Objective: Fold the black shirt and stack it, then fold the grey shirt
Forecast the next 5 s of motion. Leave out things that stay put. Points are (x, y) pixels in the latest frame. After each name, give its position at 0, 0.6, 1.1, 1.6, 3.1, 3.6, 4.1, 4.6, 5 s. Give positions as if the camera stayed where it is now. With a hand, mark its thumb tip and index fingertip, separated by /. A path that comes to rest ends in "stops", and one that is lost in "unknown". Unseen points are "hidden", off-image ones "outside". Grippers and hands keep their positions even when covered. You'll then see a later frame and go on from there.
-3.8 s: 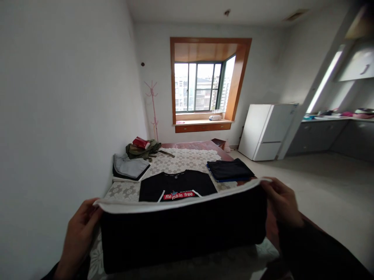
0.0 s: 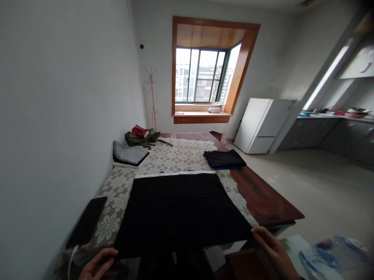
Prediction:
black T-shirt with red logo: (180, 210) (179, 201) (176, 185) (177, 185) (176, 185) (176, 185) (175, 184) (171, 186) (175, 182)
right hand: (254, 236)/(252, 230) (254, 212)/(252, 210) (214, 169)/(213, 169) (208, 171)/(207, 167) (205, 180)/(205, 173) (205, 180)/(205, 173) (206, 180)/(206, 173) (219, 171)/(216, 169) (218, 170)/(208, 168)

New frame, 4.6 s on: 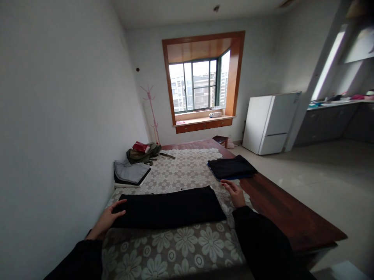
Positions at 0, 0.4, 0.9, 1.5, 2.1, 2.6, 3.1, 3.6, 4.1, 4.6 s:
black T-shirt with red logo: (171, 208) (169, 208) (187, 207) (190, 200) (184, 203) (184, 203) (184, 206) (179, 203) stops
left hand: (128, 209)/(127, 200) (136, 186)/(137, 180) (169, 188)/(171, 183) (187, 205)/(186, 193) (188, 210)/(185, 193) (183, 204)/(181, 191) (168, 195)/(165, 193) (165, 190)/(159, 186) (164, 192)/(161, 190) (164, 190)/(163, 193)
right hand: (225, 183)/(223, 181) (224, 184)/(212, 181) (211, 200)/(204, 188) (209, 199)/(201, 188) (203, 197)/(195, 188) (193, 200)/(191, 189) (203, 199)/(207, 192) (202, 196)/(203, 192) (203, 195)/(206, 180) (197, 195)/(199, 179)

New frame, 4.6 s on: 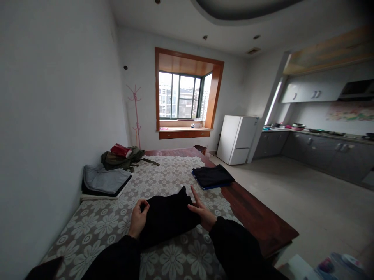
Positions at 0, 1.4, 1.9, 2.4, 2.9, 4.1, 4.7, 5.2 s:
black T-shirt with red logo: (168, 217) (208, 166) (211, 171) (211, 173) (215, 174) stops
left hand: (150, 203)/(148, 205) (156, 205)/(154, 203) (156, 204)/(154, 203) (157, 205)/(155, 203) (157, 205)/(155, 204) (156, 207)/(156, 204) (160, 206)/(158, 206) (160, 206)/(159, 205)
right hand: (188, 207)/(188, 189) (216, 156)/(208, 150) (223, 164)/(214, 157) (224, 171)/(219, 162) (198, 172)/(199, 167) (210, 161)/(206, 162) (213, 165)/(210, 165) (204, 172)/(204, 168)

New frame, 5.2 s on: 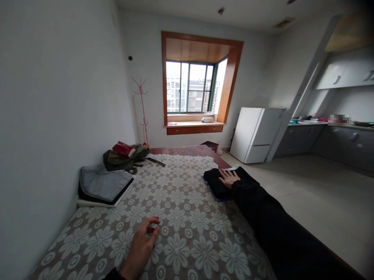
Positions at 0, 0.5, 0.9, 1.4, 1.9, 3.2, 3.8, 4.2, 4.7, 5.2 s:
grey T-shirt: (105, 184) (105, 184) (105, 184) (103, 181) (103, 179) (173, 206) (161, 210) (166, 263) (161, 223) (160, 209)
left hand: (160, 227)/(161, 223) (158, 231)/(160, 227) (143, 211)/(146, 210) (117, 196)/(117, 190) (112, 185)/(114, 187) (189, 220)/(178, 198) (119, 198)/(132, 194) (67, 263)/(78, 267) (86, 213)/(88, 206) (109, 202)/(110, 193)
right hand: (218, 177)/(218, 171) (205, 179)/(205, 177) (188, 193)/(176, 199) (190, 193)/(180, 199) (189, 194)/(180, 199) (191, 203)/(190, 186) (207, 210)/(203, 183) (238, 233)/(233, 218) (229, 200)/(225, 178) (208, 192)/(201, 180)

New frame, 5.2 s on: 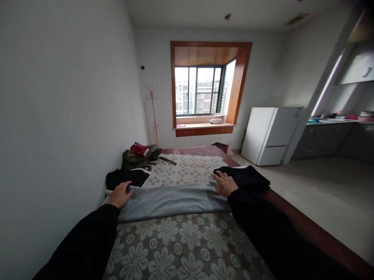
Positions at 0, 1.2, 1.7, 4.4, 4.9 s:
grey T-shirt: (174, 201) (179, 215) (179, 232) hidden (187, 279)
left hand: (132, 192)/(132, 185) (97, 249)/(99, 250) (122, 209)/(130, 196) unknown
right hand: (218, 188)/(211, 177) (262, 221)/(260, 223) (225, 195)/(217, 191) unknown

